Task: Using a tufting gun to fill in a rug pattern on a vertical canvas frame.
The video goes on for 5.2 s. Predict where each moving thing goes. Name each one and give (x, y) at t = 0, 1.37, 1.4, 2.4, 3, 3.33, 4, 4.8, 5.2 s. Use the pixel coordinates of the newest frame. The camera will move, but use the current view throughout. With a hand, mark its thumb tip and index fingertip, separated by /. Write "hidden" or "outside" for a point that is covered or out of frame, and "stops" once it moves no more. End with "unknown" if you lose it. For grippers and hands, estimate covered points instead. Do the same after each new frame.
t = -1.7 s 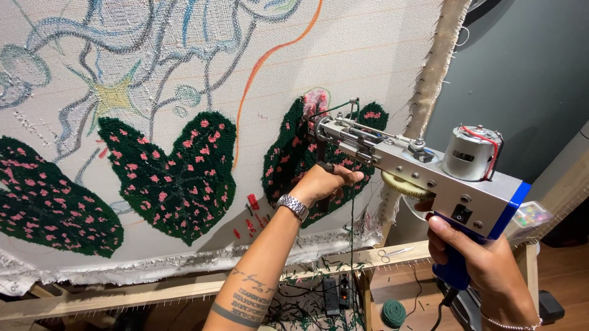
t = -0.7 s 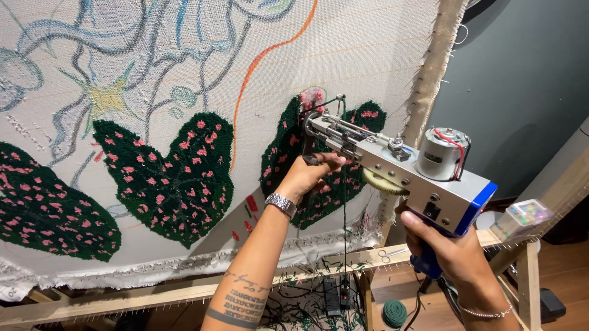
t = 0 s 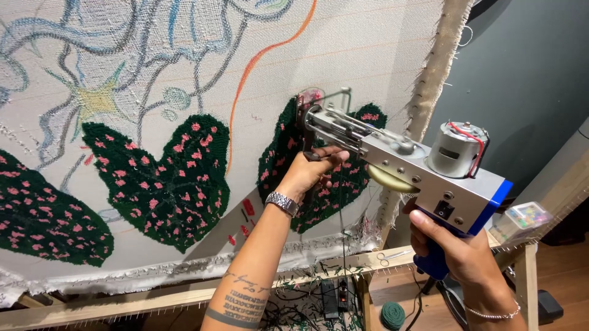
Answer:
silver and blue tufting gun: (419, 172) (421, 166) (421, 166) (489, 188) (482, 191) (475, 191) (470, 191) (470, 192) (466, 194)
left hand: (340, 158)/(345, 151) (344, 149)/(341, 143) (344, 148)/(342, 143) (338, 143)/(337, 156) (296, 139)/(292, 133) (306, 141)/(290, 133) (298, 129)/(294, 124) (284, 96)/(281, 93) (301, 101)/(296, 93)
right hand: (415, 214)/(419, 213) (414, 209)/(414, 207) (414, 209)/(414, 208) (496, 241)/(473, 223) (491, 244)/(465, 229) (486, 246)/(457, 224) (485, 249)/(458, 226) (481, 248)/(461, 229) (478, 247)/(456, 228)

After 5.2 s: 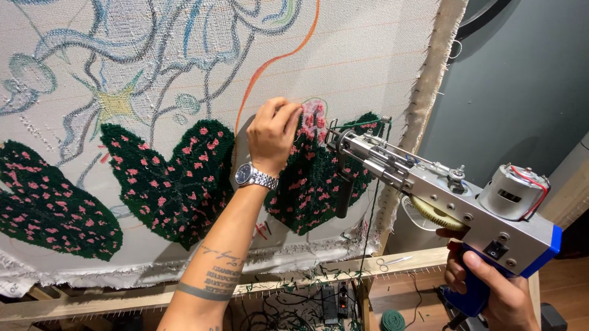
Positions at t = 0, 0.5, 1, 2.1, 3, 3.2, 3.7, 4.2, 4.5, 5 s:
silver and blue tufting gun: (458, 202) (458, 201) (459, 203) (439, 190) (452, 197) (441, 190) (437, 185) (436, 184) (433, 181) (411, 181)
left hand: (301, 112)/(297, 104) (282, 123)/(282, 139) (307, 153)/(303, 152) (346, 189)/(353, 186) (361, 200)/(364, 200) (352, 188)/(355, 180) (347, 183)/(349, 177) (347, 181)/(349, 174) (347, 172)/(353, 177) (336, 163)/(345, 166)
right hand: (469, 254)/(450, 235) (471, 253)/(446, 232) (472, 252)/(446, 234) (448, 242)/(428, 232) (459, 251)/(444, 234) (450, 244)/(434, 229) (445, 239)/(432, 228) (442, 237)/(425, 221) (439, 234)/(424, 220) (419, 228)/(417, 220)

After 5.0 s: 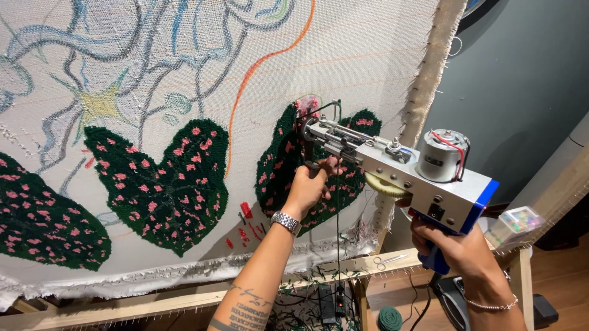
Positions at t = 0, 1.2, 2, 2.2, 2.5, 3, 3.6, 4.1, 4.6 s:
silver and blue tufting gun: (409, 178) (412, 177) (420, 171) (425, 172) (453, 183) (472, 192) (486, 198) (480, 198) (495, 201)
left hand: (331, 162)/(340, 163) (328, 160)/(338, 156) (330, 150)/(337, 151) (332, 151)/(340, 150) (355, 172)/(362, 158) (359, 186)/(369, 177) (363, 190)/(367, 192) (362, 189)/(374, 181) (370, 209)/(374, 209)
right hand: (418, 227)/(415, 218) (415, 227)/(407, 216) (418, 224)/(409, 211) (425, 226)/(419, 214) (460, 240)/(452, 230) (482, 254)/(464, 231) (497, 266)/(465, 230) (493, 259)/(468, 230) (507, 258)/(486, 236)

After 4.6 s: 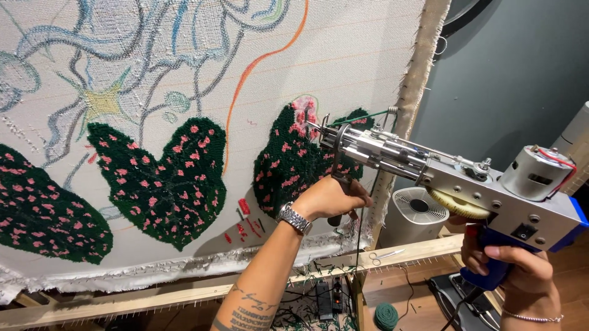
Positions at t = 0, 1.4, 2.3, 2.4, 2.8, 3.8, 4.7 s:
silver and blue tufting gun: (482, 194) (445, 183) (423, 174) (420, 173) (403, 170) (409, 169) (436, 181)
left hand: (365, 202)/(368, 202) (352, 193)/(361, 194) (351, 173)/(351, 182) (350, 170)/(350, 181) (340, 165)/(347, 164) (340, 160)/(345, 160) (348, 171)/(358, 165)
right hand: (495, 249)/(476, 229) (468, 239)/(446, 223) (443, 227)/(429, 216) (437, 225)/(425, 215) (416, 219)/(407, 208) (416, 223)/(404, 206) (451, 239)/(433, 213)

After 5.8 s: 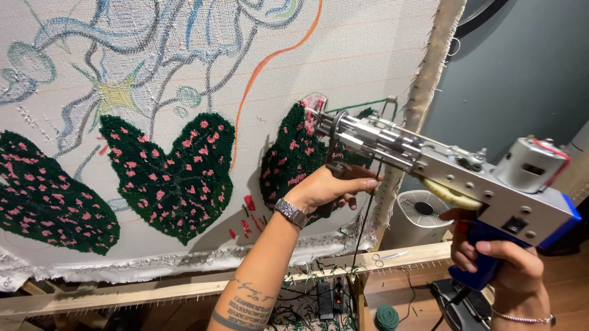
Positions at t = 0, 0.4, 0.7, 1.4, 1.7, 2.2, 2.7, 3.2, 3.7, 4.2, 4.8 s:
silver and blue tufting gun: (471, 181) (455, 183) (439, 180) (427, 174) (414, 172) (411, 178) (413, 174) (420, 172) (425, 172) (465, 191) (474, 180)
left hand: (372, 184)/(380, 180) (360, 187)/(373, 185) (352, 189)/(360, 190) (354, 182)/(357, 182) (351, 170)/(351, 174) (348, 168)/(353, 166) (346, 165)/(351, 158) (345, 159)/(354, 153) (354, 161)/(358, 156) (365, 183)/(378, 178) (312, 126)/(295, 122)
right hand: (489, 246)/(464, 211) (476, 242)/(455, 221) (462, 237)/(440, 222) (447, 228)/(436, 215) (424, 228)/(413, 217) (421, 230)/(407, 215) (421, 229)/(407, 212) (425, 226)/(412, 208) (433, 228)/(420, 211) (482, 254)/(463, 232) (482, 253)/(446, 209)

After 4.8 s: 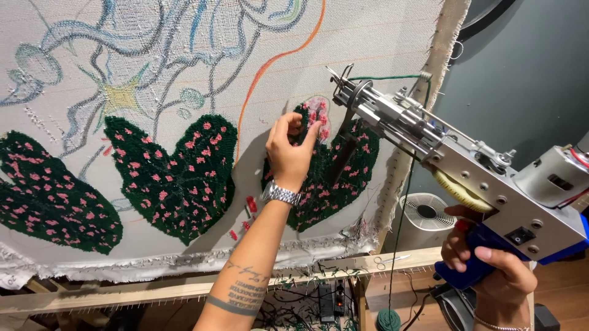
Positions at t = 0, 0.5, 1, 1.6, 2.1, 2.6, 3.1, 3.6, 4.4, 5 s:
silver and blue tufting gun: (480, 179) (478, 197) (473, 196) (452, 196) (451, 199) (455, 203) (456, 200) (449, 190) (438, 180) (414, 178)
left hand: (318, 124)/(301, 120) (308, 136)/(305, 134) (308, 133)/(306, 131) (362, 184)/(368, 173) (363, 195)/(355, 171) (362, 192)/(365, 198) (358, 189)/(371, 190) (355, 188)/(366, 189) (364, 178)/(362, 185) (348, 161)/(351, 165)
right hand: (488, 253)/(451, 209) (488, 266)/(460, 228) (484, 267)/(455, 233) (470, 256)/(441, 223) (462, 250)/(444, 220) (469, 255)/(452, 226) (472, 253)/(454, 227) (468, 243)/(448, 227) (455, 233)/(441, 219) (432, 237)/(424, 216)

